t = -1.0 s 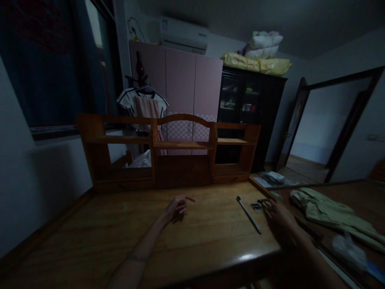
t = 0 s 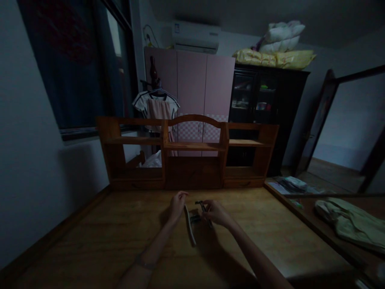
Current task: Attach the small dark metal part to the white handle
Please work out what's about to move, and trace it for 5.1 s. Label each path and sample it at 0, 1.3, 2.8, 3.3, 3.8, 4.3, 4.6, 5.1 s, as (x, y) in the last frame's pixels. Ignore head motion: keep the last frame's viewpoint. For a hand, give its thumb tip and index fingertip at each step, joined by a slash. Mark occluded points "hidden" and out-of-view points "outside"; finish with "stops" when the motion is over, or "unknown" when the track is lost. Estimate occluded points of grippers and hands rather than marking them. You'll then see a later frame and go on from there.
dark metal razor handle: (206, 213) (207, 197) (208, 203) (208, 203) (208, 201) (218, 195) (222, 194) (222, 196)
small dark razor head: (198, 202) (196, 196) (201, 202) (201, 202) (197, 198) (193, 196) (198, 200) (196, 215)
right hand: (204, 213)/(200, 204) (208, 199)/(205, 199) (208, 202)/(208, 210) (207, 202)/(206, 209) (209, 201)/(210, 209) (217, 192)/(216, 200) (220, 190)/(219, 198) (220, 192)/(219, 200)

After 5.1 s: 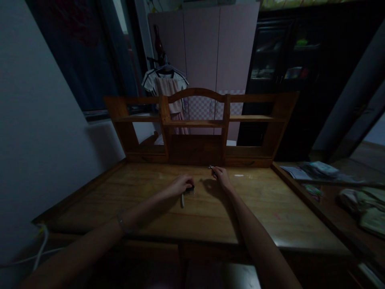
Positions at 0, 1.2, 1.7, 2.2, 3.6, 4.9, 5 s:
white-handled toothbrush: (182, 195) (182, 195) (180, 184) (179, 174) (187, 165) stops
left hand: (191, 186)/(194, 186) (189, 189)/(186, 182) unknown
right hand: (214, 167)/(213, 175) (211, 170)/(210, 172) (214, 169)/(213, 166) (207, 173)/(204, 167) (207, 171)/(208, 172) stops

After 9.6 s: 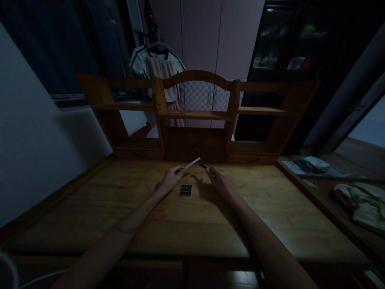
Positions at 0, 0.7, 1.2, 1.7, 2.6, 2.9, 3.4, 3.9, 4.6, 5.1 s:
white-handled toothbrush: (187, 167) (190, 169) (189, 169) (190, 169) (188, 169) (189, 170) (189, 172) (188, 174) stops
left hand: (187, 170)/(189, 170) (189, 171)/(190, 173) (190, 172)/(191, 173) (190, 172)/(191, 175) stops

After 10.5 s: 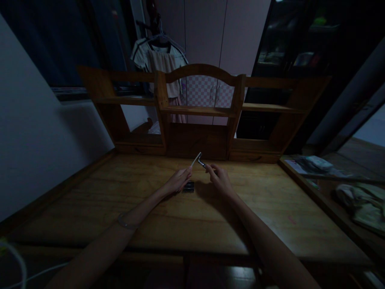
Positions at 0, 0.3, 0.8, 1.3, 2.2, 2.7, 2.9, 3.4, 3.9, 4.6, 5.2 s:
dark metal razor handle: (206, 166) (206, 166) (207, 166) (214, 165) (217, 163) (216, 165) stops
left hand: (191, 168)/(189, 177) (191, 168)/(189, 178) (191, 168)/(189, 178) (190, 168)/(189, 177) (192, 169)/(190, 171) (195, 173)/(198, 169) (194, 171)/(197, 168) (193, 170)/(196, 165) stops
right hand: (208, 166)/(206, 172) (209, 166)/(207, 172) (209, 166)/(207, 172) (215, 165)/(215, 169) (215, 164)/(216, 165) (212, 165)/(212, 165) stops

